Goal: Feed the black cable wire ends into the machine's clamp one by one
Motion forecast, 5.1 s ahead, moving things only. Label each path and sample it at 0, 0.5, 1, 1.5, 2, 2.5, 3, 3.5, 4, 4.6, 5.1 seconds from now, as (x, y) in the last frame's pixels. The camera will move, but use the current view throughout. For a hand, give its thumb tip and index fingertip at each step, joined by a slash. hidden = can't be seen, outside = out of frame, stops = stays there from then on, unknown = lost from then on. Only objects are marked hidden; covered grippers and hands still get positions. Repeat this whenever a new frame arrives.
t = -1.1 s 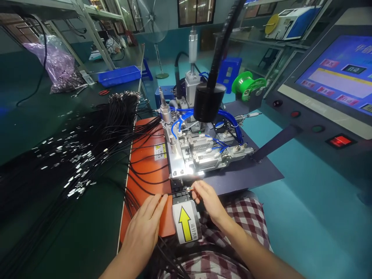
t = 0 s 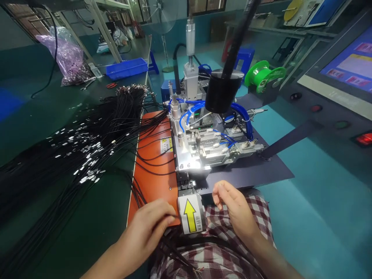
black cable with colored wire ends: (171, 216) (181, 206) (188, 201) (189, 197) (188, 197) (188, 199) (190, 202) (186, 195) (186, 194) (187, 195) (189, 199)
left hand: (171, 219)/(177, 225) (176, 213)/(180, 212) (205, 201)/(201, 208) (200, 192)/(202, 203) (200, 193)/(199, 198) (200, 199)/(201, 203) (197, 205)/(203, 213) (195, 194)/(196, 198) (197, 190)/(195, 197) (196, 191)/(195, 198) (201, 200)/(199, 204)
right hand: (217, 184)/(214, 197) (213, 193)/(215, 203) (219, 193)/(212, 200) (206, 187)/(203, 192) (200, 196)/(201, 203) (208, 185)/(207, 189) (206, 196)/(209, 204) (201, 190)/(202, 194) (196, 199)/(201, 206) (199, 192)/(202, 200) (201, 192)/(203, 200)

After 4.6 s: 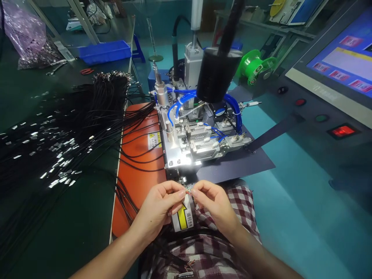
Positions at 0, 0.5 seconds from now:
left hand: (187, 189)/(186, 197) (192, 199)/(190, 203)

